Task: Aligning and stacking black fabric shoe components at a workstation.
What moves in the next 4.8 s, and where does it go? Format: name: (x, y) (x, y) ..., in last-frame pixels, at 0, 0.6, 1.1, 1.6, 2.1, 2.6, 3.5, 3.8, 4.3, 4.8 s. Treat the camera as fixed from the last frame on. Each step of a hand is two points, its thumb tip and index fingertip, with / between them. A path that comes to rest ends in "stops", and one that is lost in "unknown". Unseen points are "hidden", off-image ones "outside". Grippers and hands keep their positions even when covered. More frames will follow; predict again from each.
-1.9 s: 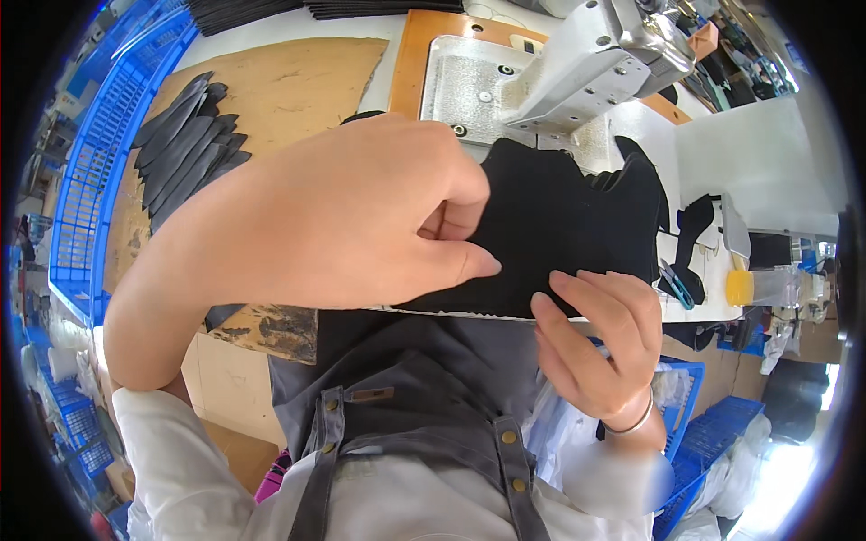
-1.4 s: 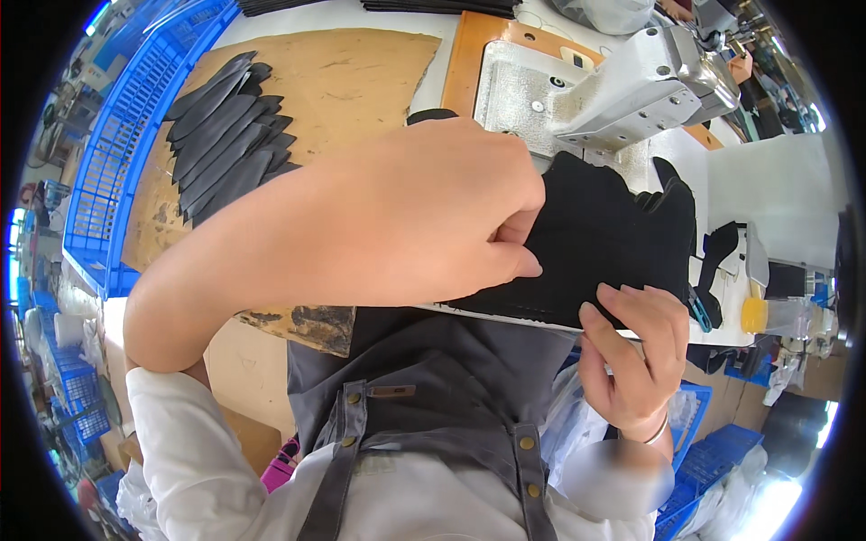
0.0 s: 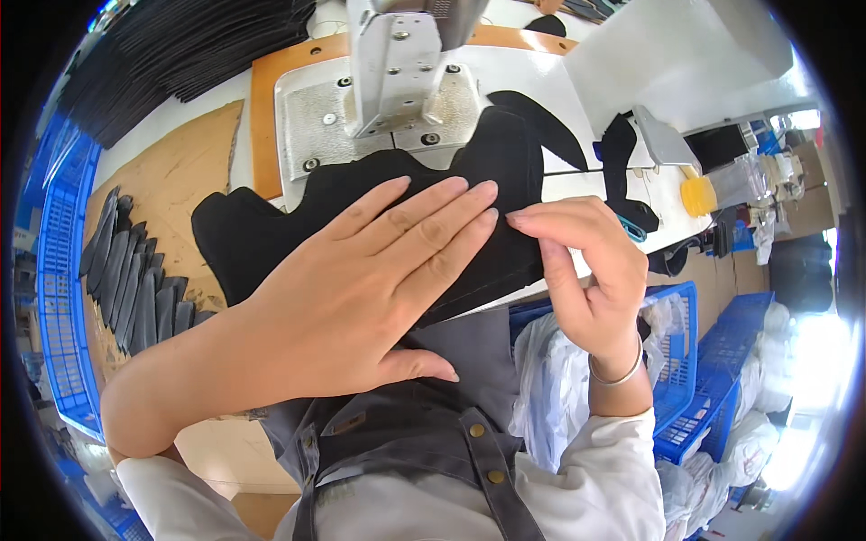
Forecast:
black fabric shoe upper: (379, 237) (379, 237) (384, 235) (153, 110) (325, 76) (300, 76) stops
small black leaf-shaped patch: hidden hidden hidden hidden hidden (146, 311) (126, 370) (87, 455) (244, 444) (431, 258)
left hand: (447, 379)/(486, 225) (435, 379)/(502, 259) (421, 321)/(395, 166) (133, 227)/(132, 84) (353, 124)/(356, 54) (155, 284)/(149, 265) (91, 381)/(93, 378) unknown
right hand: (546, 236)/(528, 220) (546, 234)/(528, 219) (500, 269)/(524, 208) (578, 273)/(596, 224) (554, 284)/(558, 242) (323, 439)/(290, 435) (195, 369)/(167, 311) (190, 359)/(153, 308) (347, 466)/(331, 430) (456, 278)/(471, 225)

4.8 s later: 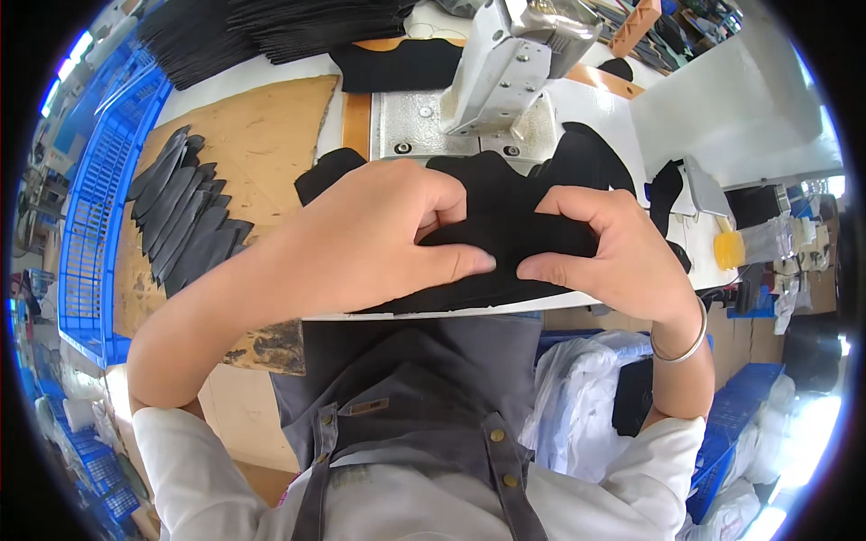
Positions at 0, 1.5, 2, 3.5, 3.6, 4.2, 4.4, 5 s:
black fabric shoe upper: (487, 216) (487, 216) (487, 216) (485, 222) (486, 220) (509, 221) (487, 188) (400, 32)
small black leaf-shaped patch: (511, 243) (491, 248) (529, 236) hidden hidden hidden hidden hidden
left hand: (477, 273)/(417, 245) (434, 267)/(381, 252) (458, 367)/(515, 240) (442, 365)/(520, 287) (445, 364)/(523, 287) (470, 309)/(508, 218) (416, 263)/(438, 199) (348, 55)/(368, 14)
right hand: (526, 267)/(542, 226) (516, 287)/(541, 221) (540, 254)/(575, 240) (567, 262)/(593, 244) (571, 254)/(599, 230) (590, 259)/(637, 169) (592, 260)/(615, 145) (592, 278)/(614, 232)

